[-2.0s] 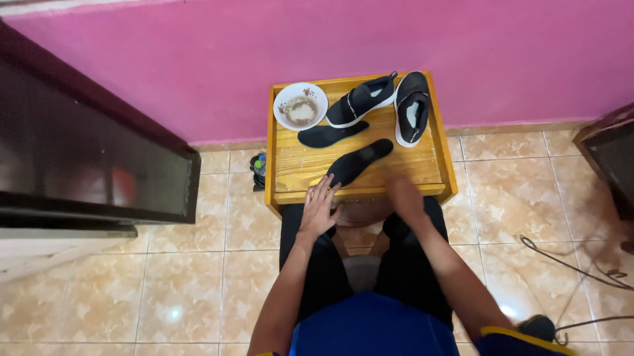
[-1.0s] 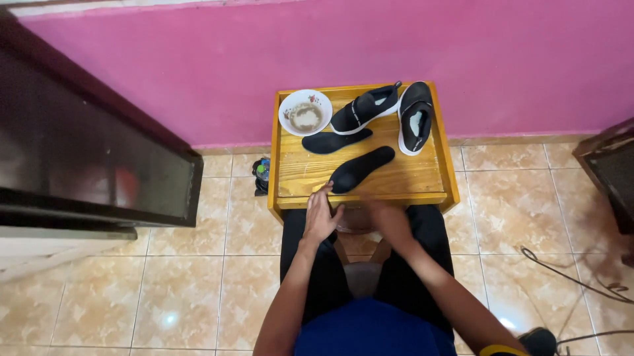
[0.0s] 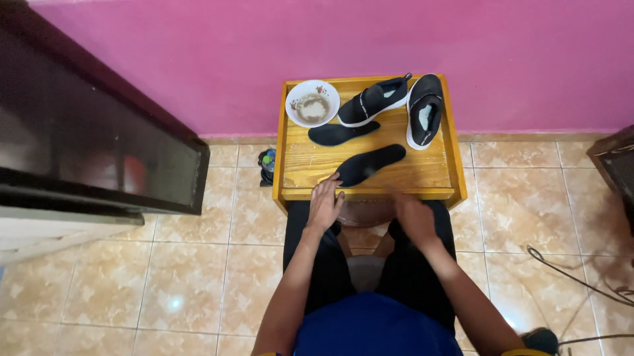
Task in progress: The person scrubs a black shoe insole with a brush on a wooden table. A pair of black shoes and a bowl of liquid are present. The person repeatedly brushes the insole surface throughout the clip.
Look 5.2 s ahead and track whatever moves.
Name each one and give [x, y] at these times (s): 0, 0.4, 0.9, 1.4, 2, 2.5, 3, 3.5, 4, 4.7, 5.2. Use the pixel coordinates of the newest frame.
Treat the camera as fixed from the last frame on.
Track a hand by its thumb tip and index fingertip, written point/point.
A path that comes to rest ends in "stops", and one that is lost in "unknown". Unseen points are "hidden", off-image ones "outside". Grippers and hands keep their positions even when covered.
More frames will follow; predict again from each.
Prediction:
small thin-handled brush: [387, 188] [377, 191] [399, 179] [377, 192] [402, 177] [385, 184] [380, 180] [401, 166] [411, 159] [364, 189] [387, 173]
right hand: [396, 202]/[389, 194] [385, 203]/[385, 205] [404, 193]/[399, 179] [384, 206]/[382, 208] [402, 187]/[400, 182] [392, 191]/[385, 187] [380, 190]/[382, 192] [405, 180]/[409, 184] [417, 172]/[415, 156] [368, 198]/[367, 197] [388, 183]/[392, 188]

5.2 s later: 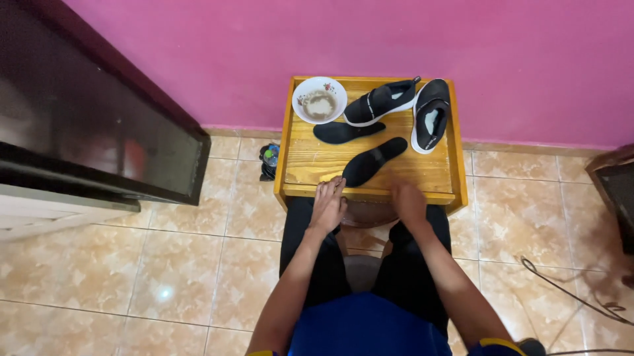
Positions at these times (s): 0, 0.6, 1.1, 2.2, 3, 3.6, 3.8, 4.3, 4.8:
small thin-handled brush: [390, 175] [377, 192] [385, 188] [392, 188] [390, 180] [382, 182] [399, 167] [370, 179] [382, 172]
left hand: [345, 199]/[345, 179] [345, 200]/[346, 179] [345, 195]/[345, 180] [341, 169]/[338, 168] [339, 175]/[341, 162] [341, 172]/[342, 160] [342, 171]/[340, 164] [342, 170]/[343, 159] [342, 172]/[343, 159]
right hand: [391, 185]/[395, 190] [385, 205]/[383, 206] [391, 202]/[386, 195] [394, 200]/[394, 205] [394, 194]/[391, 191] [385, 193]/[385, 190] [403, 181]/[398, 174] [377, 189]/[379, 193] [382, 185]/[382, 186]

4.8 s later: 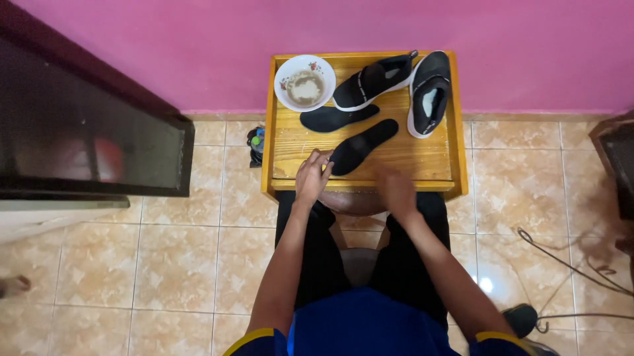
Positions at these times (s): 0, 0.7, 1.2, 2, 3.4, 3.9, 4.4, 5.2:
small thin-handled brush: [376, 163] [381, 155] [373, 171] [367, 169] [373, 164] [376, 176] [365, 185] [362, 188]
right hand: [377, 178]/[377, 178] [382, 166]/[379, 161] [377, 183]/[375, 180] [374, 177]/[378, 183] [380, 179]/[376, 170] [379, 188]/[381, 191] [373, 201]/[369, 196] [377, 203]/[364, 188]

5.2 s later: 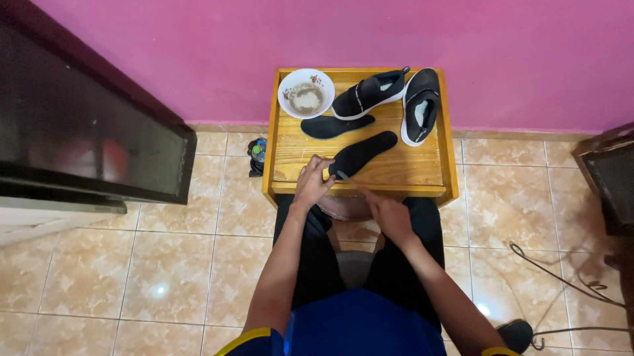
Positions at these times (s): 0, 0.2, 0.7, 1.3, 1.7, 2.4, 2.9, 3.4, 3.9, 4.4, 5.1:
small thin-handled brush: [359, 188] [361, 184] [375, 179] [358, 185] [379, 174] [361, 186] [370, 178] [376, 172] [376, 175] [371, 176] [359, 183]
right hand: [373, 203]/[361, 189] [368, 199]/[365, 199] [378, 193]/[376, 196] [368, 199]/[362, 201] [384, 185]/[380, 187] [373, 201]/[358, 180] [377, 194]/[368, 177] [383, 187]/[376, 172] [383, 188]/[376, 176] [382, 189]/[372, 173] [369, 194]/[358, 180]

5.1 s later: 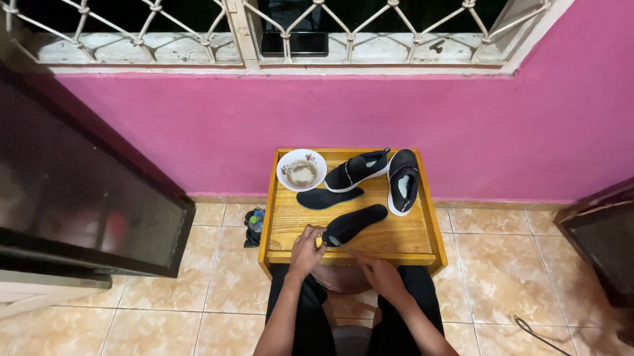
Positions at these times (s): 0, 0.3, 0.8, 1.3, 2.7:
small thin-handled brush: [352, 252] [361, 248] [356, 251] [351, 252] [367, 243]
right hand: [361, 263]/[350, 249] [367, 259]/[363, 257] [361, 260]/[355, 255] [359, 264]/[351, 258] [369, 256]/[368, 256]

